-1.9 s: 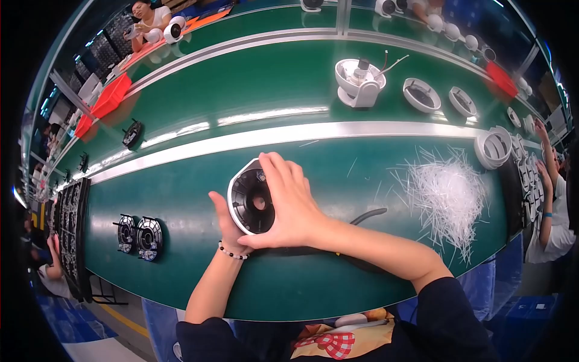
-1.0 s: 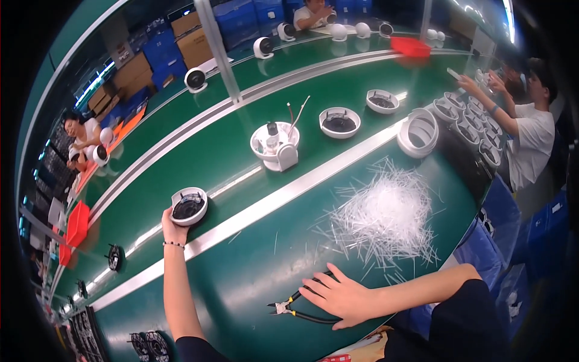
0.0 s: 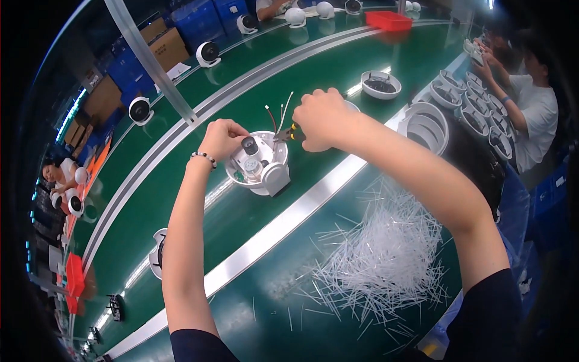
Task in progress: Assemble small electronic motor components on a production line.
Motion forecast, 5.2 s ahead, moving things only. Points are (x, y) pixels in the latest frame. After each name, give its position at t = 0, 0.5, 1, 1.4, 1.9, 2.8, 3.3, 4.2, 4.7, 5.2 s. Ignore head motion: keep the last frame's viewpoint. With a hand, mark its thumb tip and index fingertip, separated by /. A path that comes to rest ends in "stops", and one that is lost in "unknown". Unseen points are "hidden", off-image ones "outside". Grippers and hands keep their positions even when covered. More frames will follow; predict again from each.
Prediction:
black and yellow cutting pliers: (291, 134) (295, 126) (340, 168) outside outside stops
black disc with circuit board: (116, 308) (116, 308) (116, 308) (116, 308) (137, 278) (179, 318) (179, 336) (182, 350) (194, 348) (189, 352)
white plastic ring: hidden hidden hidden hidden hidden (253, 284) (231, 312) (183, 345) (189, 351) (186, 349)
left hand: (244, 139)/(246, 135) (259, 133)/(260, 128) (313, 206)/(314, 181) (159, 307)/(145, 296) (126, 284)/(127, 284) (182, 327)/(173, 317) (186, 346)/(175, 330) (160, 358)/(177, 328) (172, 352)/(172, 325) (170, 349)/(179, 325)
right hand: (313, 141)/(312, 125) (318, 129)/(316, 118) (364, 193)/(337, 133) outside/(275, 358) (274, 361)/(254, 349) (299, 297)/(297, 297) (247, 333)/(214, 291) outside/(172, 315) outside/(178, 319) outside/(174, 316)

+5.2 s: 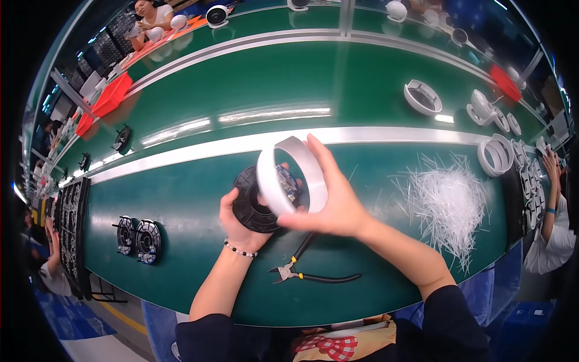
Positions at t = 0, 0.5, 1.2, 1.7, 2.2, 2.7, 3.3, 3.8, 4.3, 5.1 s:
black disc with circuit board: (262, 199) (275, 200) (278, 201) (287, 186) (301, 196) (314, 183) (299, 91) (389, 133) (336, 121) (324, 84)
white plastic ring: (291, 183) (275, 199) (279, 199) (284, 185) (301, 196) (312, 185) (301, 89) (386, 135) (334, 120) (323, 83)
stack of white rings: (495, 155) (495, 155) (495, 155) (495, 155) (495, 155) (495, 155) (495, 155) (495, 155) (495, 155) (416, 134)
left hand: (238, 185)/(271, 164) (228, 188)/(270, 172) (234, 184)/(278, 175) (239, 172)/(279, 157) (251, 168)/(283, 166) (270, 162)/(277, 173) (273, 80)/(282, 91) (343, 105)/(347, 125) (303, 95)/(312, 103) (245, 130)/(243, 124)
right hand: (283, 226)/(310, 139) (269, 241)/(297, 155) (275, 238)/(294, 160) (270, 230)/(302, 145) (323, 149)/(314, 164) (341, 144)/(334, 161) (489, 170)/(496, 161) (408, 101)/(402, 121) (426, 123)/(428, 117) (421, 177)/(421, 164)

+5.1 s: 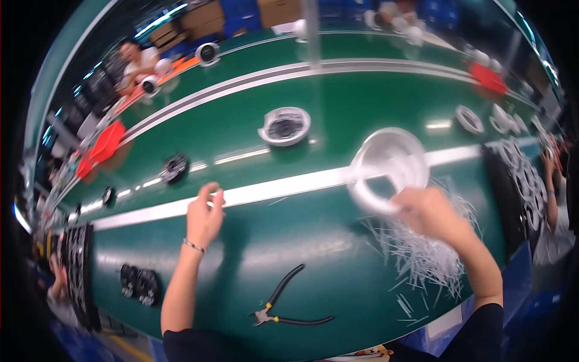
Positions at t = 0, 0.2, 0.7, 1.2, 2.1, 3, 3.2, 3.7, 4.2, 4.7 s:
stack of white rings: (389, 170) (322, 208) (302, 212) stops
stack of white rings: hidden hidden hidden outside hidden (480, 181) (473, 164) stops
left hand: (218, 193)/(217, 186) (186, 264)/(180, 252) outside outside outside/(138, 350) (461, 158)/(463, 168) (468, 154)/(465, 159) (464, 148)/(444, 137) outside outside
right hand: (401, 215)/(399, 201) (348, 241)/(342, 233) (336, 253)/(297, 223) (243, 275)/(195, 267) (282, 320)/(257, 308) (509, 196)/(489, 175) (502, 176)/(490, 166) (498, 177)/(492, 175) (467, 169)/(414, 120) (252, 289)/(205, 278)

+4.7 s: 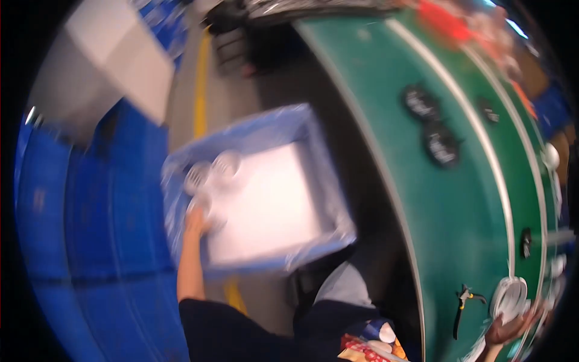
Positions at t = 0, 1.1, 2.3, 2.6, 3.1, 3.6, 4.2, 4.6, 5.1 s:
stack of white rings: (208, 210) (510, 318) outside stops
black disc with circuit board: (527, 243) (527, 243) (527, 243) (527, 243) (519, 280) (541, 275) (443, 149) (443, 114) (443, 114)
black disc with circuit board: (489, 110) (489, 110) (489, 110) (489, 110) (489, 154) (505, 150) (362, 146) (385, 123) (385, 123)
left hand: (212, 222)/(203, 208) (501, 332)/(521, 288) unknown
right hand: (505, 308)/(534, 298) outside/(505, 338) unknown

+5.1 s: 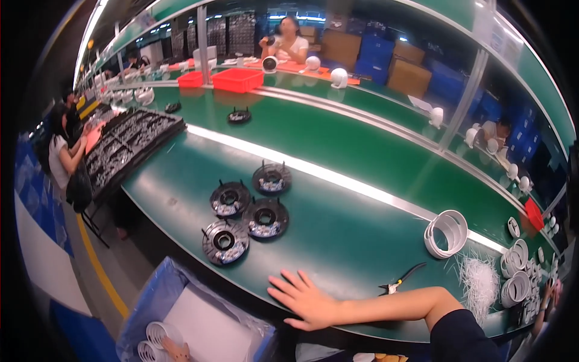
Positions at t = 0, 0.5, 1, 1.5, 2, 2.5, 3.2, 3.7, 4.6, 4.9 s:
stack of white rings: (161, 334) (159, 329) (247, 325) (463, 310) (508, 326) (515, 312) (511, 317) stops
stack of white rings: (149, 351) (149, 351) (149, 351) (149, 351) (149, 351) (149, 351) (149, 351) (168, 345) (211, 326) (381, 243)
left hand: (177, 340)/(162, 331) (207, 358)/(187, 349) (206, 342)/(202, 329) (406, 325)/(424, 291) (503, 307)/(500, 316) (504, 287)/(502, 283) (174, 358)/(162, 353) (181, 322)/(181, 319) (189, 324)/(194, 318) (370, 275)/(374, 239)
right hand: (291, 320)/(273, 288) (297, 318)/(277, 290) (277, 316)/(266, 291) (447, 341)/(436, 306) (504, 340)/(503, 341) (502, 328)/(510, 334) (354, 342)/(353, 319) (345, 328)/(343, 314) (331, 352)/(332, 337) (401, 342)/(409, 331)

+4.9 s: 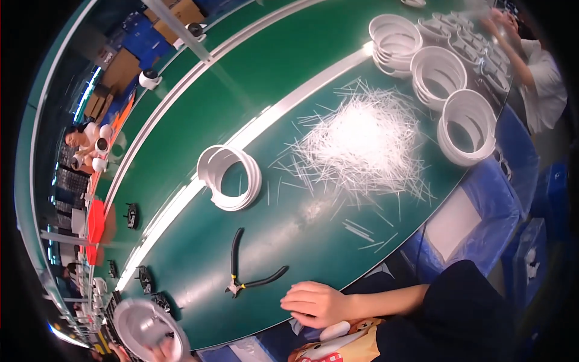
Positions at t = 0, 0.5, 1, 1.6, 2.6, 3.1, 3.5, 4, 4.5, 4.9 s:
stack of white rings: (150, 331) (302, 76) (311, 92) (287, 100) stops
black disc with circuit board: (132, 215) (132, 215) (132, 215) (132, 215) (159, 183) (161, 241) (167, 245) (178, 253) (178, 257) (173, 256)
white plastic ring: hidden hidden hidden hidden (215, 221) (201, 238) (167, 238) (172, 254) (179, 242) (173, 246)
left hand: (160, 354)/(148, 332) (275, 83)/(282, 81) (293, 102)/(282, 102) (209, 224)/(188, 200) (153, 188)/(144, 185) (164, 245)/(157, 239) (174, 252)/(163, 242) (158, 257)/(173, 230) (166, 269)/(179, 230) (161, 270)/(169, 233)
right hand: (294, 318)/(283, 312) (293, 322)/(285, 313) (298, 321)/(289, 313) (283, 224)/(261, 218) (244, 240)/(231, 237) (219, 258)/(184, 242) (181, 257)/(154, 207) (198, 280)/(152, 238) (192, 271)/(178, 205) (185, 270)/(172, 209)

